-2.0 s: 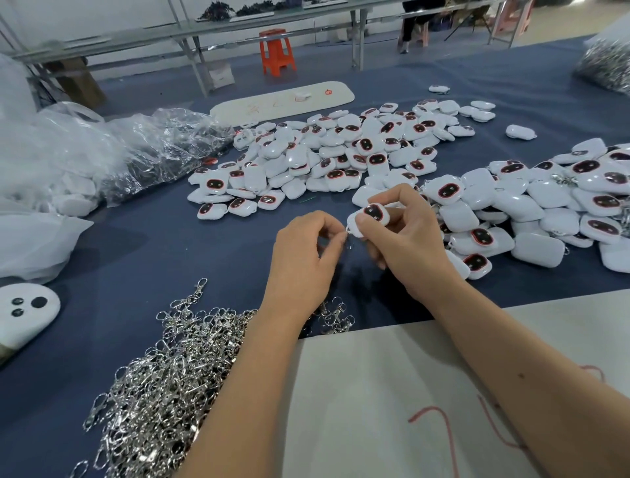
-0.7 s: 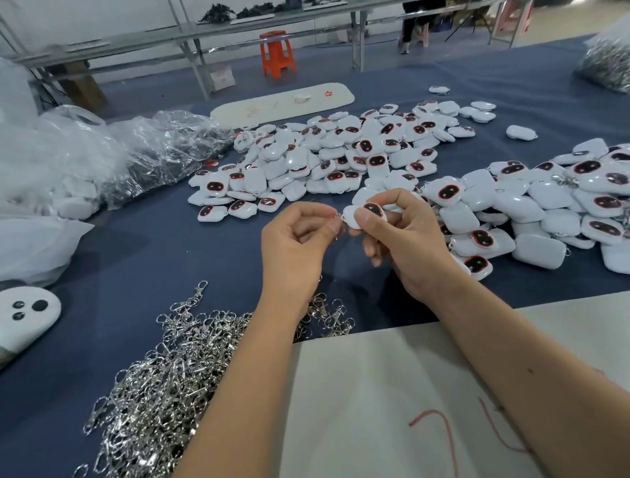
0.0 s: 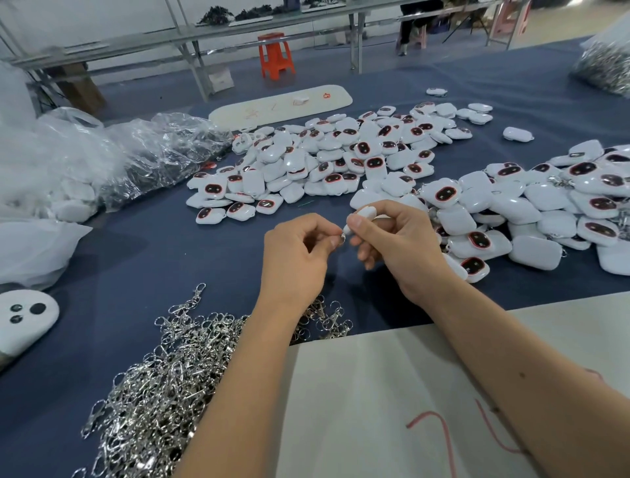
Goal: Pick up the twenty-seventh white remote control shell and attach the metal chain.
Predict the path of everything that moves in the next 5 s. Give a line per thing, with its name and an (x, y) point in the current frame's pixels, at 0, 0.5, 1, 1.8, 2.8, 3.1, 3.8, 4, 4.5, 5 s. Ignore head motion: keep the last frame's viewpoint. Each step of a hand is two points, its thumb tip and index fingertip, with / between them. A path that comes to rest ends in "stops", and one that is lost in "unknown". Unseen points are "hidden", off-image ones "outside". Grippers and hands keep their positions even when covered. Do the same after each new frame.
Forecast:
white remote control shell: (360, 219) (358, 219) (361, 224) (359, 225) (354, 229) (355, 230) (362, 225) (368, 221) (390, 222) (390, 222)
metal chain clasp: (342, 239) (325, 246) (336, 236) (338, 238) (335, 246) (338, 248) (341, 234) (354, 239) hidden hidden
left hand: (332, 241)/(342, 237) (332, 232)/(333, 224) (339, 238)/(346, 228) (337, 231)/(337, 236) (330, 237)/(335, 242) (327, 234)/(330, 240) (331, 226)/(339, 229) (340, 228)/(349, 229) (279, 239)/(280, 231) (306, 273)/(286, 261)
right hand: (350, 218)/(353, 226) (348, 214)/(357, 225) (355, 225)/(347, 218) (353, 228)/(347, 218) (348, 233)/(343, 224) (350, 232)/(345, 224) (356, 222)/(349, 216) (364, 217)/(357, 209) (376, 214)/(388, 183) (284, 236)/(255, 198)

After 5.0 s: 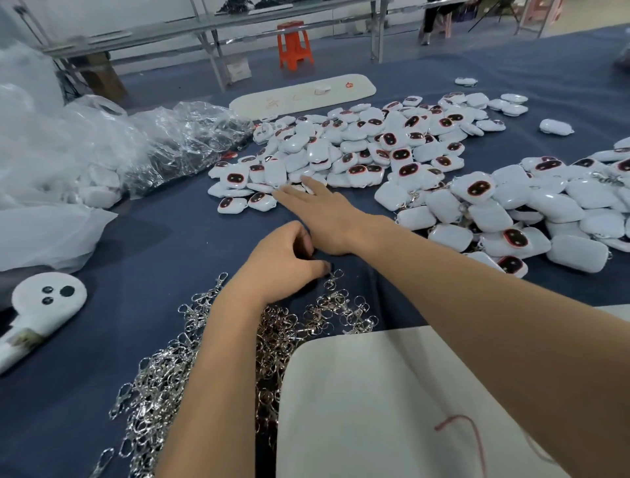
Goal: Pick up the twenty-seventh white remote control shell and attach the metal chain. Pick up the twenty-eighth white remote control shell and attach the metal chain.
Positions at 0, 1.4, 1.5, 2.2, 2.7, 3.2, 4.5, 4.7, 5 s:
white remote control shell: hidden (372, 243) (382, 243) (390, 239) (400, 232) (397, 235) stops
metal chain clasp: hidden (326, 228) (334, 229) (352, 228) (358, 222) (363, 240) (361, 239) (359, 241) (362, 247)
left hand: (328, 266)/(309, 253) (328, 234)/(324, 231) (336, 231)/(331, 228) (348, 225)/(341, 225) (351, 224)/(343, 226) (352, 236)/(352, 232) (353, 236)/(359, 243) stops
right hand: (305, 228)/(277, 188) (366, 256)/(355, 241) (371, 254)/(365, 244) (353, 238)/(352, 237) (362, 227)/(363, 234) (370, 233)/(364, 231) stops

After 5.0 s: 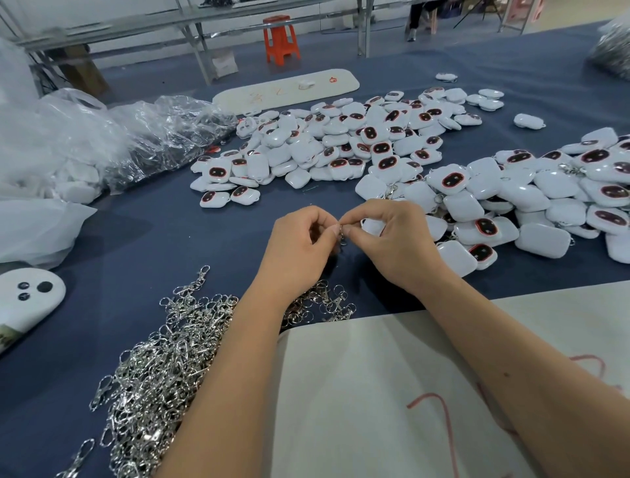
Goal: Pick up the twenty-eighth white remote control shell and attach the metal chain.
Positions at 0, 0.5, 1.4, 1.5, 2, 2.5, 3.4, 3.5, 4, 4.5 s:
white remote control shell: (374, 227) (375, 225) (377, 225) (377, 223) (380, 221) (381, 221) (378, 221) (378, 221) (383, 217) (377, 224)
right hand: (349, 227)/(343, 227) (345, 224)/(340, 227) (347, 227)/(343, 229) (348, 224)/(345, 227) (347, 221)/(346, 224) (347, 222)/(346, 225) (347, 221)/(349, 227) (346, 221)/(349, 226) (380, 207)/(377, 199) (354, 224)/(344, 226)

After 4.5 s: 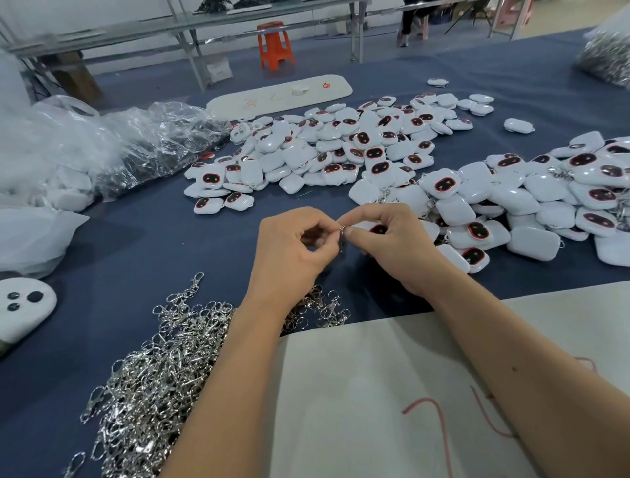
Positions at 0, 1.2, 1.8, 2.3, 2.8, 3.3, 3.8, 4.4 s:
white remote control shell: (370, 229) (369, 230) (368, 225) (372, 219) (366, 216) (375, 214) (372, 219) (373, 212)
metal chain clasp: (342, 239) (338, 246) (342, 238) (346, 246) (346, 245) (355, 245) (357, 248) (354, 231)
left hand: (331, 238)/(341, 236) (331, 235)/(336, 242) (331, 237)/(337, 240) (333, 242)/(340, 244) (331, 242)/(339, 245) (343, 246)/(351, 248) (346, 247)/(350, 252) (350, 230)/(351, 230)
right hand: (348, 229)/(337, 232) (343, 233)/(340, 235) (362, 222)/(356, 210) (349, 220)/(350, 215) (355, 221)/(351, 202) (363, 196)/(363, 212) (357, 205)/(363, 219) (364, 209)/(362, 210)

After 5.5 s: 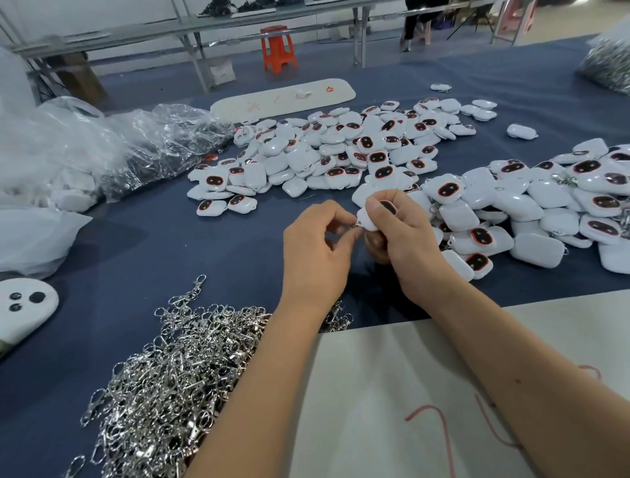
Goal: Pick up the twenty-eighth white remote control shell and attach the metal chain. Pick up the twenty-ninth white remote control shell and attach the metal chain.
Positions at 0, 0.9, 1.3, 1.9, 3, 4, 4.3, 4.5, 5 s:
white remote control shell: (376, 215) (368, 210) (366, 212) (364, 208) (366, 206) (413, 200) (414, 204) stops
metal chain clasp: (355, 229) (339, 240) (345, 246) (346, 233) (339, 224) hidden hidden hidden hidden
white remote control shell: (336, 177) (336, 177) (336, 177) (336, 177) (336, 177) (336, 177) (336, 177) (331, 184) (321, 198)
left hand: (354, 230)/(354, 227) (335, 224)/(340, 227) (339, 236)/(344, 236) (337, 224)/(341, 221) (337, 217)/(345, 218) (325, 217)/(333, 224) (309, 213)/(321, 226) (319, 229)/(319, 256) (335, 316)/(338, 298)
right hand: (368, 202)/(368, 210) (355, 213)/(364, 210) (354, 214)/(361, 214) (356, 209)/(360, 205) (360, 204)/(360, 209) (394, 207)/(409, 172) (368, 201)/(362, 179) (328, 213)/(320, 191) (335, 210)/(327, 192)

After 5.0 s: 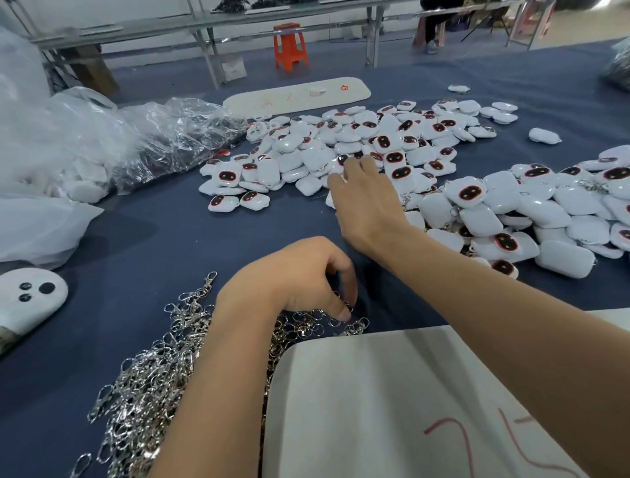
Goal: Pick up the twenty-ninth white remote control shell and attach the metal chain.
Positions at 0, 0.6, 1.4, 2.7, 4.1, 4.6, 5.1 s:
white remote control shell: (336, 197) (338, 244) (379, 268) (380, 269) (387, 269) (396, 247) (393, 248)
metal chain clasp: hidden (326, 260) (349, 231) (351, 271) (359, 236) (356, 244) (354, 243)
left hand: (349, 320)/(353, 301) (320, 255)/(316, 250) (342, 228)/(346, 217) (342, 237)/(345, 231) (348, 231)/(358, 231) (348, 232)/(358, 239) (346, 233)/(356, 241)
right hand: (350, 210)/(342, 191) (335, 215)/(353, 236) (356, 228)/(352, 238) (361, 226)/(356, 229) (366, 227)/(361, 229) (363, 231)/(358, 235) (364, 231)/(357, 234)

